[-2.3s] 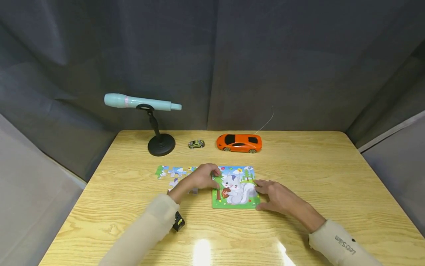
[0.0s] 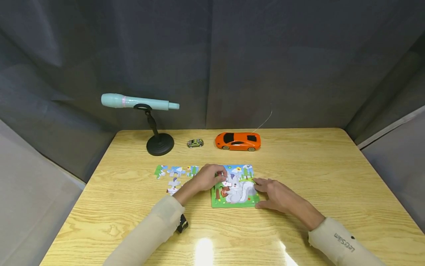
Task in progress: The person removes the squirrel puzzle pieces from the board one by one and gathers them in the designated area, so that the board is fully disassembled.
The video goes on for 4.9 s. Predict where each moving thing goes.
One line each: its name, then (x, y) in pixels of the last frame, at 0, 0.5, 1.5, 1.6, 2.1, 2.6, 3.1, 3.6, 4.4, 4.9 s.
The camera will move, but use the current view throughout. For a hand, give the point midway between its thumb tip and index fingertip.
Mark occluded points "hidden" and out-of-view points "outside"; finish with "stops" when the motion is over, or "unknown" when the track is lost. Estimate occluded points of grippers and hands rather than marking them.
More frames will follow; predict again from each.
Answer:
puzzle piece with green tree and squirrel cheek: (222, 184) (222, 184) (221, 184) (219, 182) (211, 180) (186, 177) (163, 181) (155, 185) stops
left hand: (232, 177) (230, 178) (228, 177) (227, 174) (218, 171) (193, 169) (172, 172) (164, 177) (168, 173) (192, 164)
right hand: (260, 194) (256, 192) (236, 198) stops

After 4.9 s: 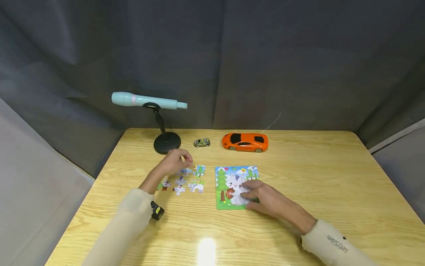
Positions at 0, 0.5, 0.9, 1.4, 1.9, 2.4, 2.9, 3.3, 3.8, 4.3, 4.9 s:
corner puzzle piece with tail base and flowers: hidden (254, 199) (254, 199) (254, 199) (254, 198) (254, 197) (253, 196) (253, 193) (236, 192) (208, 195) (195, 204)
left hand: (199, 163) (228, 167) (243, 178) (253, 189) (255, 194) (255, 194) (258, 186) (258, 184) (240, 180) (215, 182) (204, 192)
right hand: (249, 199) (264, 195) stops

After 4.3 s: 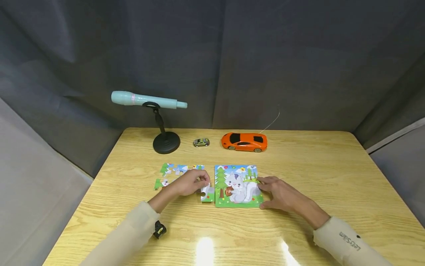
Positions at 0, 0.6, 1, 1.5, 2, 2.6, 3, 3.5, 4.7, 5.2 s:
corner puzzle piece with tail base and flowers: (208, 194) (194, 203) stops
puzzle piece with white squirrel body: (238, 197) (238, 197) (238, 197) (238, 197) (238, 197) (239, 197) (239, 197) (239, 196) (227, 192) (199, 190)
left hand: (215, 182) (204, 191) (204, 192) (213, 187) (232, 188) (242, 195) (242, 196) (242, 195) (231, 183) (203, 181)

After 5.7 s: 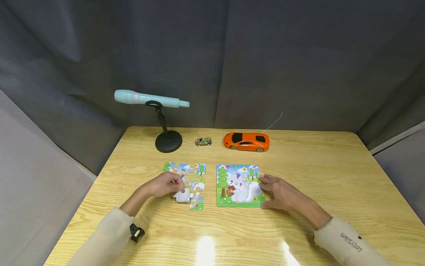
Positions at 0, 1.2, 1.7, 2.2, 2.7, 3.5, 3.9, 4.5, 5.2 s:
corner puzzle piece with acorn and tree trunk: (226, 194) (226, 194) (226, 194) (226, 194) (227, 194) (227, 194) (227, 192) (212, 188) hidden
left hand: (188, 186) (186, 190) (210, 184) (229, 183) (235, 190) (235, 191) (235, 183) (219, 177) unknown

